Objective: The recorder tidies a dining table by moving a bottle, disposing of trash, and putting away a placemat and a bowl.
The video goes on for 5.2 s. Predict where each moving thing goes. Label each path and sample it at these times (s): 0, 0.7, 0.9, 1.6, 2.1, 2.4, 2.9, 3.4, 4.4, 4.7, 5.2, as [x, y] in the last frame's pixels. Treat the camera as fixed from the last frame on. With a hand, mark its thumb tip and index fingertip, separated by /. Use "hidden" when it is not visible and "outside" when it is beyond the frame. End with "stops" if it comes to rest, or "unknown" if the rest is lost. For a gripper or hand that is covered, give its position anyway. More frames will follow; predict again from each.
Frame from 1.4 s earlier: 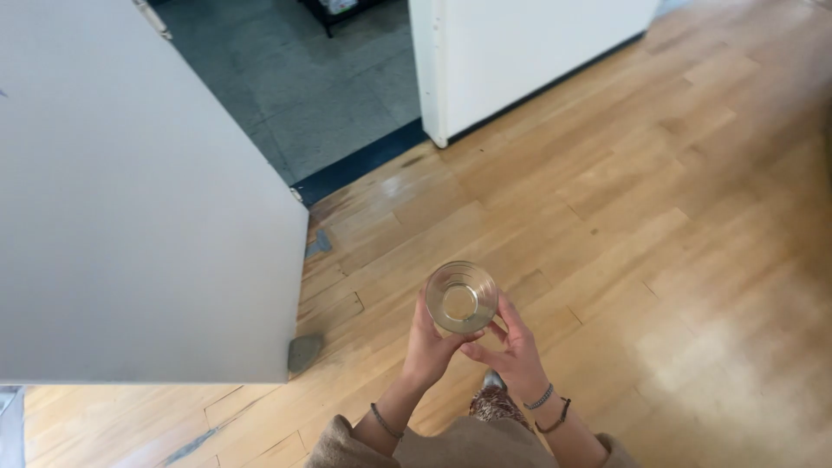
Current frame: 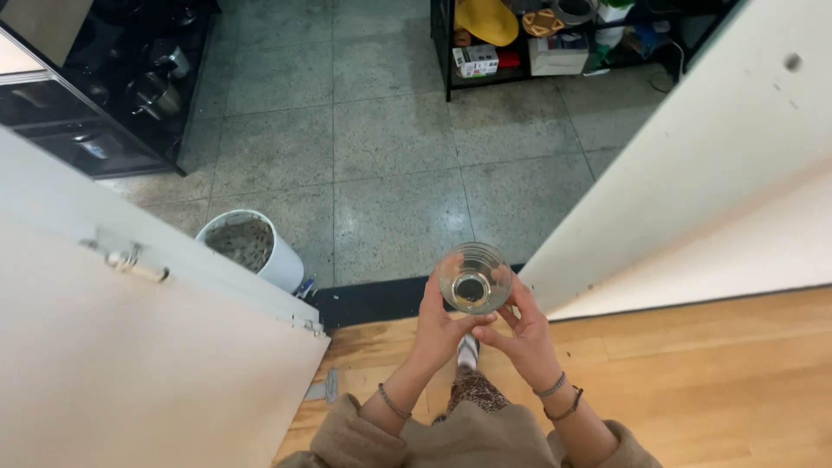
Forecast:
clear drinking glass: [474, 279] [447, 50] outside outside outside outside outside outside outside stops
left hand: [492, 317]/[458, 259] [458, 74]/[431, 40] [434, 19]/outside outside outside outside outside outside outside outside outside
right hand: [474, 332]/[500, 269] [452, 78]/[464, 47] [426, 27]/[439, 1] outside outside outside outside outside outside outside outside

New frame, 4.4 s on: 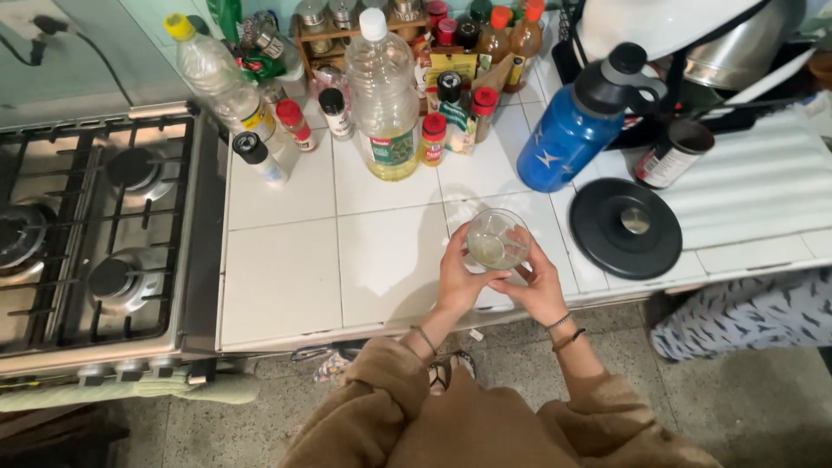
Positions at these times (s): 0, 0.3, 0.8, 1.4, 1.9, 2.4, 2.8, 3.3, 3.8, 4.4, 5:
left hand: [510, 273]/[473, 221] [508, 266]/[471, 217] [491, 273]/[436, 230] [280, 435]/[251, 430] outside outside outside unknown
right hand: [493, 285]/[518, 227] [491, 278]/[511, 223] [511, 268]/[541, 226] [319, 368]/[317, 363] outside outside outside unknown

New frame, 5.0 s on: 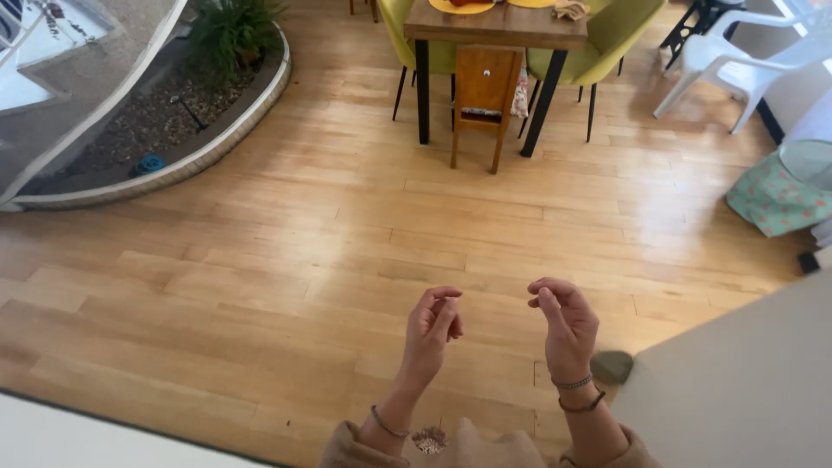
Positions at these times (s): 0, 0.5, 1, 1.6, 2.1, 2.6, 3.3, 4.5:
large plastic soda bottle with blue cap: [468, 3] [468, 3] [468, 3] [468, 3] [468, 3] outside outside [499, 32]
left hand: [451, 300]/[459, 295] [426, 128]/[429, 130] [452, 47]/[455, 49] outside/[435, 0] outside outside outside [475, 15]/outside
right hand: [545, 291]/[540, 284] [513, 123]/[513, 119] [511, 37]/[514, 33] outside outside [473, 7]/[485, 25] outside/[483, 4] [480, 64]/[493, 75]

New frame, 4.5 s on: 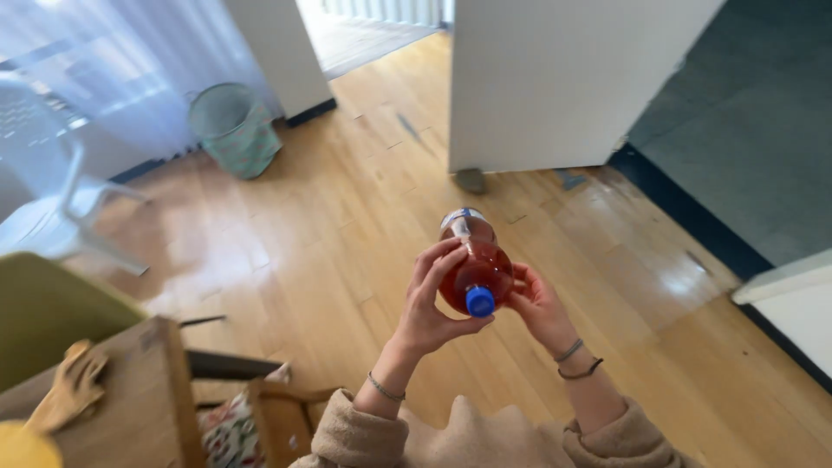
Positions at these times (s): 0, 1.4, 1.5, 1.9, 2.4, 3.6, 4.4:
large plastic soda bottle with blue cap: [473, 265] outside outside outside outside outside outside
left hand: [490, 316]/[466, 248] outside outside outside outside outside outside
right hand: [504, 289]/[500, 264] outside outside outside outside outside outside

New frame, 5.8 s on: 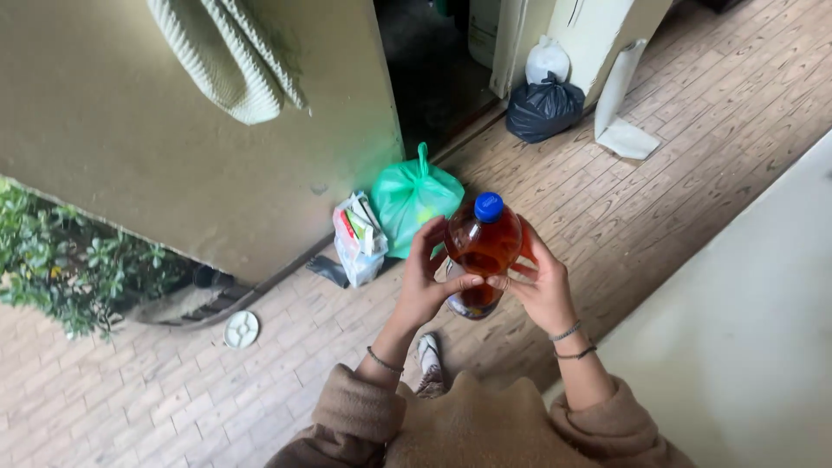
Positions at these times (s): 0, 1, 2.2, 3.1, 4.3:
large plastic soda bottle with blue cap: [482, 252] outside outside outside outside
left hand: [479, 282]/[441, 219] outside outside outside outside
right hand: [489, 278]/[517, 216] outside outside outside outside

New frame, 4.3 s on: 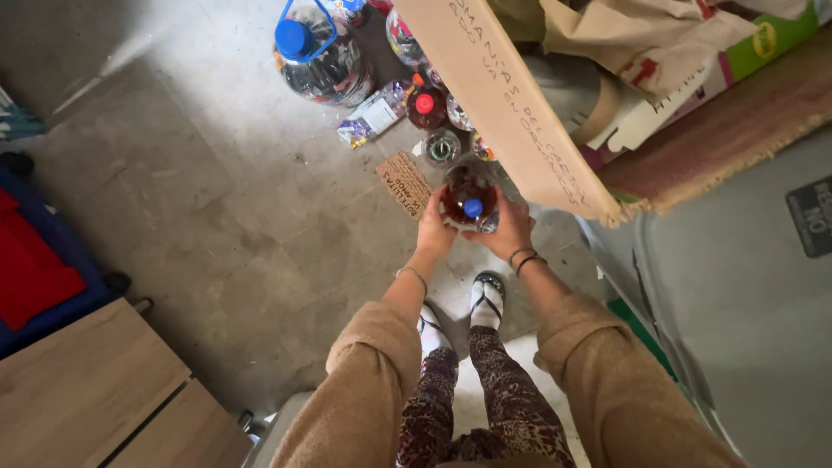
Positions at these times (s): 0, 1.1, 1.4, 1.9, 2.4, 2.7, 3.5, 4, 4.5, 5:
left hand: [453, 230]/[446, 186] outside outside outside outside outside outside outside outside outside
right hand: [465, 236]/[494, 184] [428, 425]/[408, 409] outside outside outside outside outside outside outside outside

